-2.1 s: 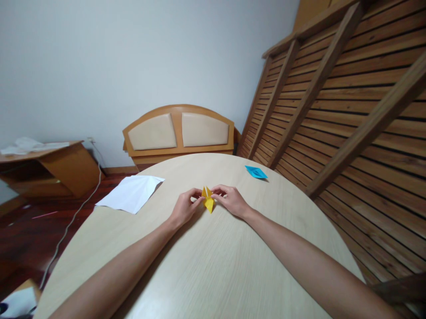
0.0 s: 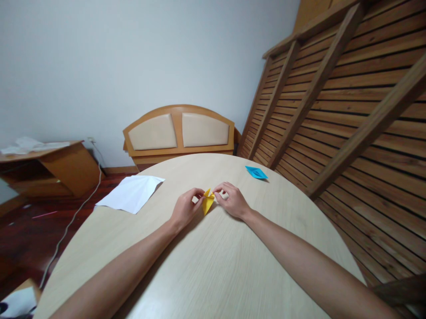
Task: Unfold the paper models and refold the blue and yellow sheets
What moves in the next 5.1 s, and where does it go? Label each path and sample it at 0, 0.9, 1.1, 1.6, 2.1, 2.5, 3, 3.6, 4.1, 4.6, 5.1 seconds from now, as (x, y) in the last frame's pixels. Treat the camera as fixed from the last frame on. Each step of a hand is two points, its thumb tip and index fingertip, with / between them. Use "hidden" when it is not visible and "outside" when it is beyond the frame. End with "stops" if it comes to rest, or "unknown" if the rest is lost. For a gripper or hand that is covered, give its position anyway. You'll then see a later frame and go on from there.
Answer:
left hand: (205, 197)/(206, 196) (206, 198)/(206, 197) (206, 198)/(206, 198) (207, 200)/(207, 199) (207, 200)/(208, 200) (208, 201)/(209, 201) (207, 200)/(208, 200) (205, 199)/(206, 197) (205, 196)/(205, 195) (203, 197)/(204, 199) (207, 201)/(206, 205)
right hand: (216, 193)/(213, 195) (213, 194)/(212, 193) (212, 194)/(210, 193) (211, 194)/(209, 195) (210, 197)/(208, 197) (210, 197)/(210, 196) (210, 198)/(211, 186) (213, 195)/(213, 185) (212, 197)/(211, 196) (212, 197)/(212, 197) (211, 201)/(210, 202)

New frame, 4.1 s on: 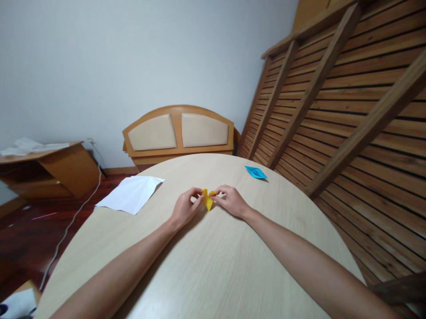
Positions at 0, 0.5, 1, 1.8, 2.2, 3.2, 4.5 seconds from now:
left hand: (204, 196)/(205, 195) (203, 197)/(204, 199) (207, 201)/(205, 205) (200, 193)/(203, 194) (199, 191)/(202, 192) (209, 201)/(203, 188) (209, 205)/(205, 189)

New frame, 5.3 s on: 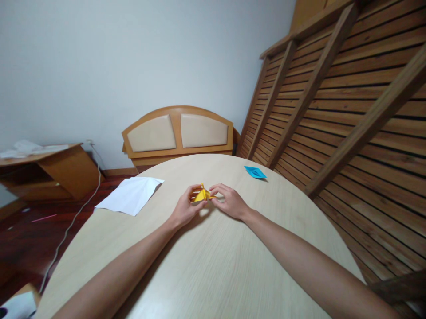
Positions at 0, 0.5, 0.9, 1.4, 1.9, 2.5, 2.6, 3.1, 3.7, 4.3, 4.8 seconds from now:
yellow origami crane: (203, 195) (203, 195) (203, 194) (208, 196) (210, 199) (210, 200) (210, 200) (209, 200) (210, 200) (206, 197) (207, 195)
right hand: (213, 199)/(210, 198) (212, 198)/(212, 197) (214, 195)/(212, 194) (210, 205)/(210, 189) (209, 208)/(207, 189) (211, 208)/(207, 191) (211, 208)/(207, 191) (210, 208)/(207, 192) (211, 208)/(208, 194) (212, 197)/(212, 197) (215, 192)/(216, 195)

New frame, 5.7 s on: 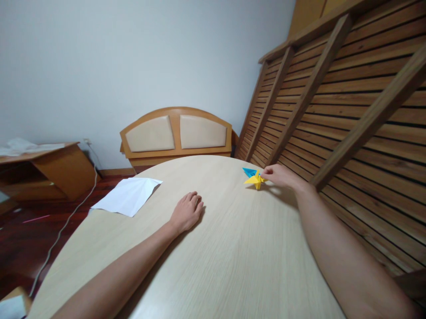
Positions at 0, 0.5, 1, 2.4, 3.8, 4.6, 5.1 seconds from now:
white paper sheet: (128, 196) (128, 196) (128, 196) (126, 196) (200, 218) (204, 215) (203, 207)

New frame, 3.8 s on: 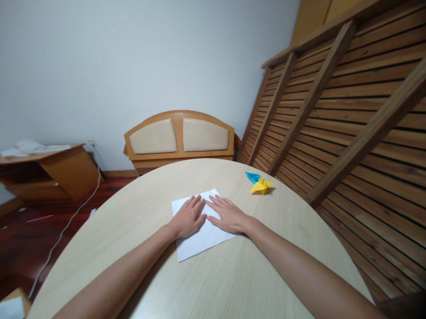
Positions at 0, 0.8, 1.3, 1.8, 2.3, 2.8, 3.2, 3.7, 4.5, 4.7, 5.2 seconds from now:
white paper sheet: (202, 223) (206, 221) (205, 212) (202, 208) (200, 205) (200, 204) (199, 202) stops
left hand: (205, 215)/(205, 201) (203, 214)/(203, 201) (209, 222)/(211, 205) (201, 214)/(206, 201) (210, 231)/(214, 210) (208, 226)/(213, 210) (206, 216)/(211, 212) (202, 210)/(206, 209) (199, 216)/(207, 208) (198, 217)/(211, 209) (203, 209)/(204, 210)
right hand: (207, 217)/(205, 201) (211, 215)/(214, 196) (217, 208)/(220, 193) (213, 215)/(214, 197) (217, 210)/(220, 194) (218, 210)/(214, 200) (218, 207)/(213, 208) (217, 210)/(215, 210) (217, 209)/(214, 204) (216, 209)/(212, 207) (216, 218)/(211, 213)

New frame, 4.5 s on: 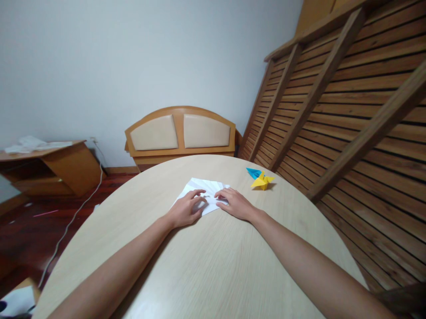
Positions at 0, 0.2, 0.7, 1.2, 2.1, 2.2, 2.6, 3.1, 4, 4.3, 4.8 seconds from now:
left hand: (200, 210)/(207, 203) (199, 212)/(212, 204) (203, 203)/(204, 205) (199, 201)/(201, 199) (204, 213)/(205, 197) stops
right hand: (217, 204)/(215, 199) (217, 204)/(213, 202) (217, 212)/(211, 207) (213, 221)/(204, 214) (232, 201)/(218, 201) (233, 202)/(219, 202) (228, 202)/(217, 204) (220, 198)/(223, 204) (218, 200)/(216, 200) (217, 203)/(216, 203) (216, 209)/(210, 205)

